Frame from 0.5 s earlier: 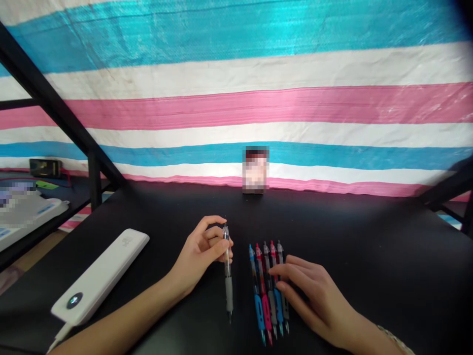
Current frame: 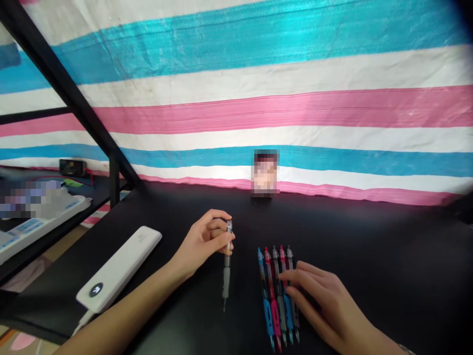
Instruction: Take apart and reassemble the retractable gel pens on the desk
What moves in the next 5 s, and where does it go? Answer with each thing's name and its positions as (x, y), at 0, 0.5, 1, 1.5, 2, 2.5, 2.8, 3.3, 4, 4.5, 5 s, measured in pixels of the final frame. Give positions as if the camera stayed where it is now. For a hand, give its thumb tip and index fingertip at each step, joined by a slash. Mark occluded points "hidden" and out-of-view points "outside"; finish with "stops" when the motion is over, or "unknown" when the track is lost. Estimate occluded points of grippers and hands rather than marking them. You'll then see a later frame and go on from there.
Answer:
grey-grip gel pen: (228, 264) (196, 270) (213, 234) stops
blue gel pen: (265, 297) (265, 297) (265, 297) (259, 299) (259, 278) (257, 284) (257, 280) (258, 282) (261, 259) (262, 261) (260, 255)
left hand: (235, 234)/(230, 223) (212, 245)/(213, 233) (225, 236)/(226, 230) (260, 284)/(262, 288) (256, 278)/(258, 277) (251, 281)/(255, 294) (256, 280)/(254, 286) (253, 283)/(247, 299) (240, 250)/(244, 251) stops
right hand: (292, 287)/(280, 287) (293, 292)/(281, 288) (295, 287)/(282, 279) (299, 276)/(288, 278) (289, 284)/(291, 298) (291, 289)/(290, 303) (288, 285)/(285, 291) (294, 274)/(297, 298) (296, 266)/(298, 281) (297, 262)/(302, 283) (294, 262)/(297, 275)

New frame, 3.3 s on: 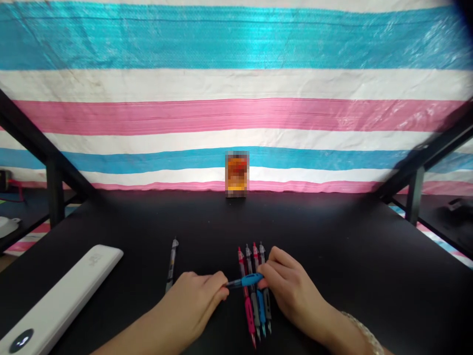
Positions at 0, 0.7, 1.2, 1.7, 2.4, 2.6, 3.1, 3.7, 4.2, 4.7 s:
blue gel pen: (232, 284) (234, 260) (235, 262) (233, 257) (234, 259) (234, 259) (234, 258) (234, 257) (236, 251) (233, 252)
left hand: (226, 287)/(221, 305) (211, 255)/(216, 255) (212, 257)/(216, 256) (209, 256)/(214, 254) (209, 257)/(214, 254) (210, 257)/(215, 254) (208, 257)/(214, 253) (209, 255)/(213, 252) (204, 250)/(209, 248) (200, 250)/(204, 249)
right hand: (263, 270)/(267, 292) (265, 262)/(267, 276) (265, 258)/(271, 277) (263, 258)/(267, 270) (264, 256)/(270, 274) (262, 258)/(269, 273) (264, 254)/(270, 277) (263, 256)/(263, 267) (284, 253)/(288, 253) (293, 253)/(298, 252)

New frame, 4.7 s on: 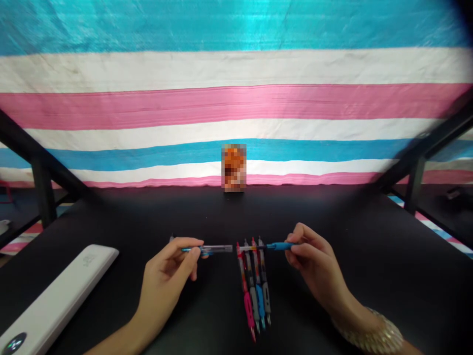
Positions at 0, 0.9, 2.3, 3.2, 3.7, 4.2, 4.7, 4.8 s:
blue gel pen: (231, 248) (237, 255) (232, 258) (233, 260) (225, 266) (199, 276) (205, 282) (207, 285)
left hand: (196, 248)/(201, 246) (207, 259)/(211, 257) (208, 257)/(212, 255) (210, 257)/(214, 255) (208, 251)/(207, 245) (201, 241)/(197, 227) (206, 247)/(200, 234) (207, 248)/(200, 235)
right hand: (292, 248)/(297, 246) (271, 255)/(276, 255) (267, 261)/(263, 262) (270, 263)/(268, 271) (251, 298)/(254, 290) (259, 285)/(252, 281) (259, 282)/(254, 280) (261, 280)/(255, 280)

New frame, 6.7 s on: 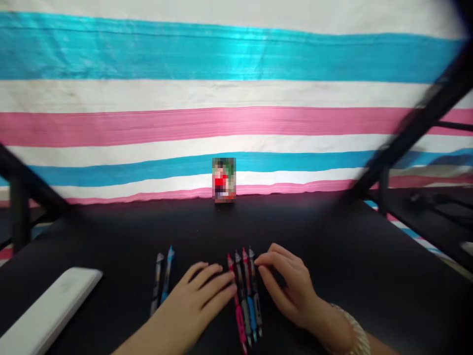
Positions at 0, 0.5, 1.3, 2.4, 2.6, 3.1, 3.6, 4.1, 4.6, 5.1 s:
pink gel pen: (237, 302) (232, 317) (225, 285) (224, 268) (223, 270) (223, 269) (223, 264) (227, 261) stops
left hand: (217, 295)/(236, 285) (226, 301)/(232, 298) (213, 291)/(226, 282) (201, 274)/(207, 269) (203, 275)/(207, 270) (202, 274)/(207, 269) (200, 270)/(201, 267) (193, 266)/(195, 264) (192, 264)/(192, 263) (198, 270)/(198, 269)
right hand: (265, 267)/(257, 271) (265, 268)/(257, 273) (253, 276)/(249, 291) (252, 265)/(253, 271) (251, 264)/(255, 278) (251, 262)/(255, 276) (253, 262)/(257, 264) (276, 255)/(279, 255) (279, 256)/(283, 255) (264, 260)/(270, 263)

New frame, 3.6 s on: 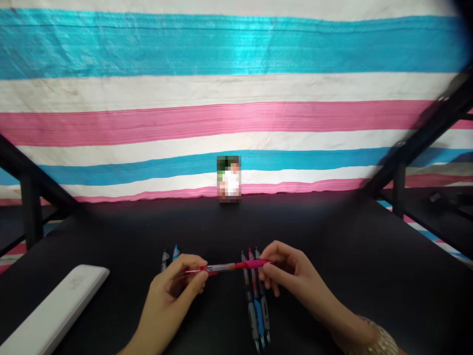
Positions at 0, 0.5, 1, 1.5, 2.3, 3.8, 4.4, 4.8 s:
pink gel pen: (228, 266) (232, 263) (234, 263) (232, 266) (227, 272) (227, 276) (226, 277) (209, 272)
left hand: (204, 271)/(205, 268) (197, 267)/(198, 265) (195, 266)/(196, 264) (201, 272)/(202, 271) (205, 274)/(205, 272) (207, 277)/(209, 274) (207, 283)/(208, 279) (197, 259)/(199, 255)
right hand: (259, 265)/(263, 267) (282, 258)/(285, 258) (286, 259)/(290, 258) (270, 263)/(276, 266) (261, 272)/(261, 279) (263, 276)/(271, 295) (258, 274)/(271, 297) (257, 285)/(250, 291)

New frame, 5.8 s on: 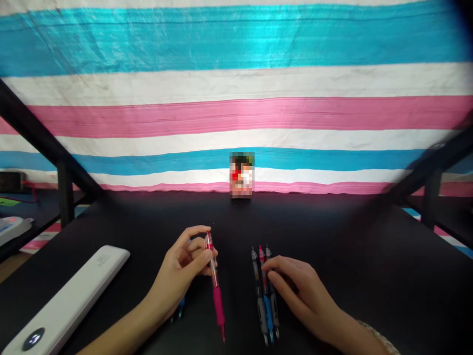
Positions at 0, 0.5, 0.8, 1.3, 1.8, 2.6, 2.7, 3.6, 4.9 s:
pink gel pen: (216, 283) (205, 267) (200, 264) (194, 260) (188, 278) (195, 265) stops
grey-grip gel pen: (259, 294) (259, 294) (259, 294) (259, 294) (259, 294) (244, 298) (241, 302) (236, 290) (239, 267)
left hand: (215, 248)/(209, 232) (204, 237)/(200, 222) (201, 233)/(197, 220) (199, 232)/(195, 218) (198, 249)/(198, 238) (242, 294)/(252, 298) (243, 296)/(249, 302) (237, 294)/(247, 282) (228, 267)/(227, 264)
right hand: (270, 273)/(265, 280) (270, 274)/(266, 281) (271, 276)/(266, 281) (270, 277)/(265, 280) (270, 278)/(264, 278) (275, 270)/(267, 276) (275, 271)/(267, 276) (265, 283)/(263, 296) (270, 266)/(273, 279)

